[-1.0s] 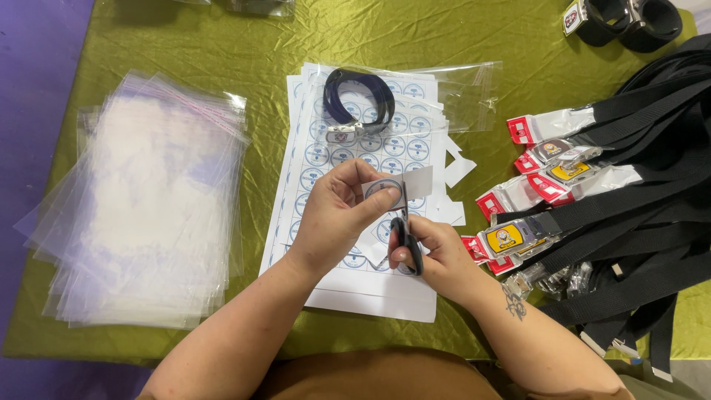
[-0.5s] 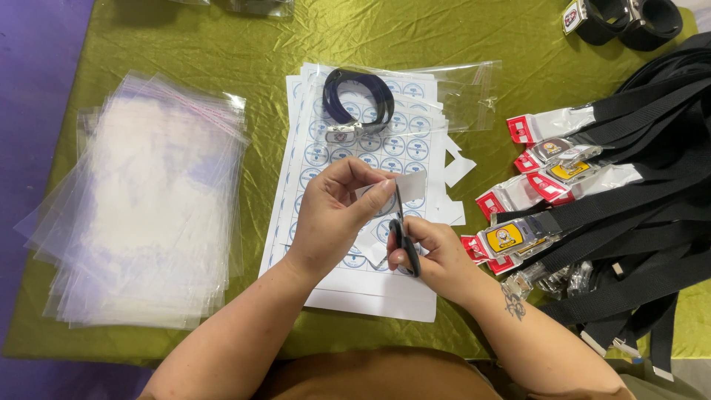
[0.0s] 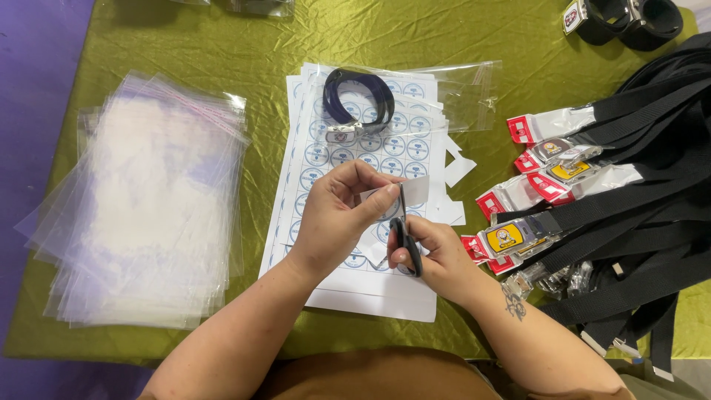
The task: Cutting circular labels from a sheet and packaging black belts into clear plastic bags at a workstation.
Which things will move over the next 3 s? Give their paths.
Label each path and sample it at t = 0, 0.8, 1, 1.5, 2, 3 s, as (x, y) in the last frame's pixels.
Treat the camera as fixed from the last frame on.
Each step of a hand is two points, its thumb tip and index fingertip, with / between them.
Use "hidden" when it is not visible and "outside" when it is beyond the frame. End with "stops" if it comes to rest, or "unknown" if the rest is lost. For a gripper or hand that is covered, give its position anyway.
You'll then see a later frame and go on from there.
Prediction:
black-handled scissors: (404, 231) (409, 212) (403, 215) (400, 217) (399, 219) (408, 230)
round blue-and-white label: (381, 198) (346, 165) (343, 153) (341, 146) (341, 139) (403, 211)
white backing paper offcut: (417, 191) (375, 227) stops
left hand: (397, 187)/(394, 187) (351, 149)/(348, 153) (348, 145)/(344, 143) (348, 145)/(348, 135) (343, 142)/(340, 125) (399, 211)/(387, 219)
right hand: (387, 252)/(389, 251) (418, 227)/(424, 206) (419, 233)/(424, 210) (413, 231)/(418, 211) (425, 213)/(420, 206) (408, 213)/(411, 205)

